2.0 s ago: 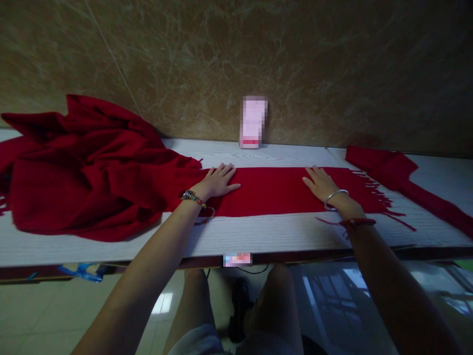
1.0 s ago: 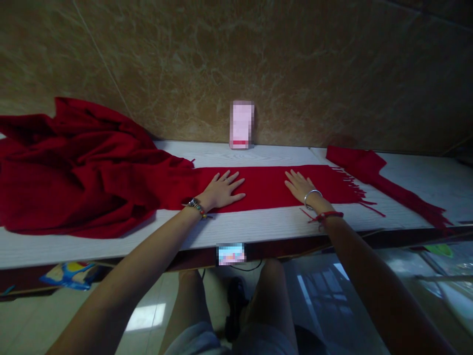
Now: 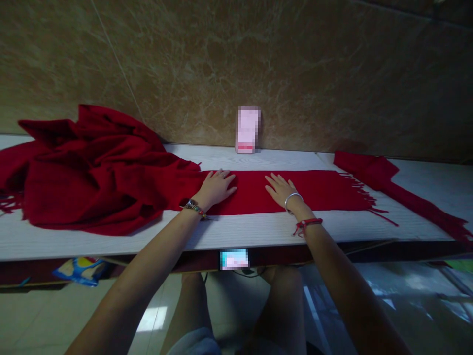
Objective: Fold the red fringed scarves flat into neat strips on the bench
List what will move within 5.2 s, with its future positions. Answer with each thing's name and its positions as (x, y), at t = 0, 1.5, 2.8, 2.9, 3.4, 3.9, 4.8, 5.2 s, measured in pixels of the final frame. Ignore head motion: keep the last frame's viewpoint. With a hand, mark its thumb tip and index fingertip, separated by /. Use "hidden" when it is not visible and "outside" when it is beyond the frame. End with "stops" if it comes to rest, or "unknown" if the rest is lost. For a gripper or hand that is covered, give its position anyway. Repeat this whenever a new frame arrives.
left hand: (236, 188)/(234, 176) (233, 187)/(230, 176) (242, 189)/(239, 178) (242, 189)/(238, 178) (241, 189)/(237, 177) (242, 190)/(235, 176) (216, 197)/(222, 197) (214, 200)/(222, 200)
right hand: (265, 187)/(263, 178) (248, 206)/(242, 192) (255, 194)/(257, 180) (254, 197)/(257, 184) (249, 187)/(252, 174) (292, 178)/(295, 172) (253, 195)/(250, 184) (254, 195)/(251, 184)

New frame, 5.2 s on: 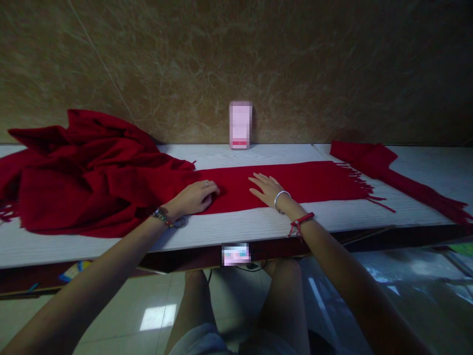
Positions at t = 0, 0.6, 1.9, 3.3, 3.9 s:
left hand: (209, 197)/(218, 197) (211, 199)/(216, 197) (209, 196)/(211, 192) (233, 187)/(231, 177) (237, 191)/(235, 178)
right hand: (250, 190)/(247, 179) (251, 190)/(248, 179) (252, 190)/(249, 180) (272, 183)/(268, 173) (257, 190)/(253, 179)

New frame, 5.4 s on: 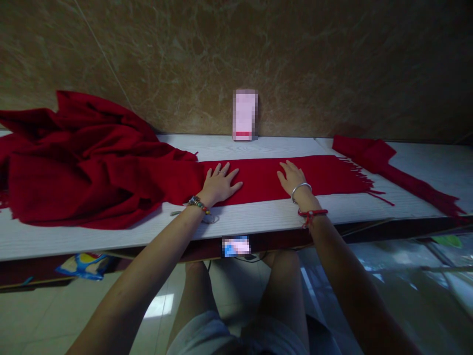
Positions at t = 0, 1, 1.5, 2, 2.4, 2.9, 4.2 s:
left hand: (241, 183)/(236, 170) (241, 182)/(236, 169) (242, 182)/(235, 169) (248, 205)/(241, 174) (249, 197)/(243, 175) (246, 187)/(237, 171) (236, 178)/(228, 166)
right hand: (278, 172)/(277, 163) (276, 175)/(276, 168) (267, 182)/(262, 171) (250, 195)/(254, 177) (279, 189)/(280, 176) (257, 182)/(258, 170) (243, 173)/(242, 162)

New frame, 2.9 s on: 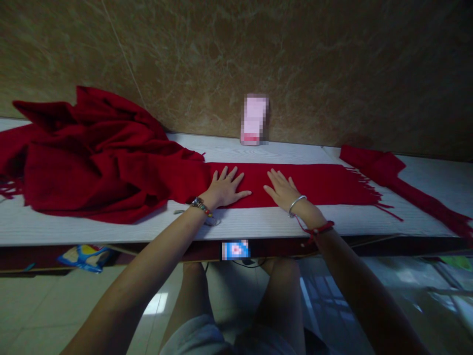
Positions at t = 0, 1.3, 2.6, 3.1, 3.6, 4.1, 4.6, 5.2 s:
left hand: (251, 191)/(243, 173) (242, 181)/(234, 169) unknown
right hand: (262, 187)/(264, 174) (249, 177)/(248, 165) (291, 168)/(293, 161) (264, 185)/(259, 173) (274, 179)/(272, 168) (279, 174)/(280, 162) (280, 174)/(281, 163) (279, 177)/(278, 168)

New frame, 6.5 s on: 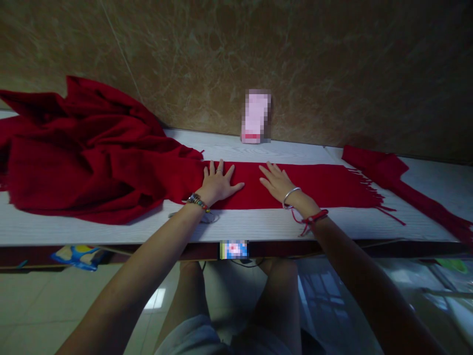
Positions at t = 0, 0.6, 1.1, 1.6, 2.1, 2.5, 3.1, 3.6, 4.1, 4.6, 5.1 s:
red fringed scarf: (260, 185) (260, 185) (260, 185) (260, 185) (260, 185) (260, 185) (260, 185) (260, 185) (260, 185) (268, 186) (300, 166)
left hand: (244, 182)/(231, 166) (242, 183)/(231, 166) (243, 181)/(230, 166) (242, 181)/(232, 167) (245, 180)/(240, 165) (249, 167)/(250, 158) (248, 166)/(248, 164) (252, 165)/(253, 163) (268, 165)/(270, 164) (270, 163)/(272, 162) (305, 133)/(309, 132)
right hand: (259, 179)/(257, 167) (301, 170)/(304, 167) (257, 199)/(253, 185) (310, 197)/(306, 186) (271, 209)/(260, 201) (271, 200)/(256, 197) (266, 201)/(262, 202) (285, 199)/(278, 202) (291, 201)/(283, 202) (288, 201)/(284, 206) (355, 172)/(343, 174)

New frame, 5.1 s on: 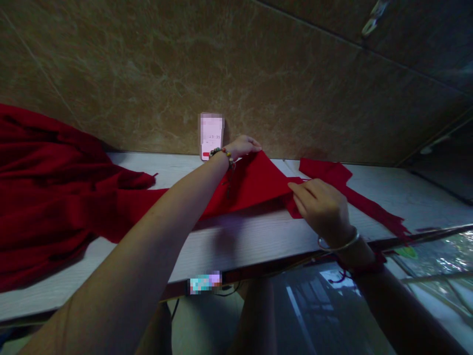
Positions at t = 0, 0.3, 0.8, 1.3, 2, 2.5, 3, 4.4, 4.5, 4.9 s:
red fringed scarf: (255, 183) (291, 185) (281, 205) (276, 210) (255, 203) (255, 200) (255, 202) (237, 212) (237, 211) (238, 208)
left hand: (257, 151)/(261, 150) (302, 144)/(304, 143) (297, 175)/(297, 174) (297, 174)/(294, 170) (257, 176)/(253, 180) (252, 178)/(251, 174) (277, 193)/(280, 184) (252, 197)/(252, 187) (246, 190)/(246, 182) (243, 179)/(244, 174)
right hand: (293, 189)/(287, 190) (345, 188)/(338, 189) (333, 210)/(324, 212) (314, 193)/(307, 186) (294, 174)/(290, 176) (297, 177)/(291, 177) (302, 178)/(294, 174) (267, 187)/(263, 177) (271, 187)/(269, 177) (280, 193)/(275, 186)

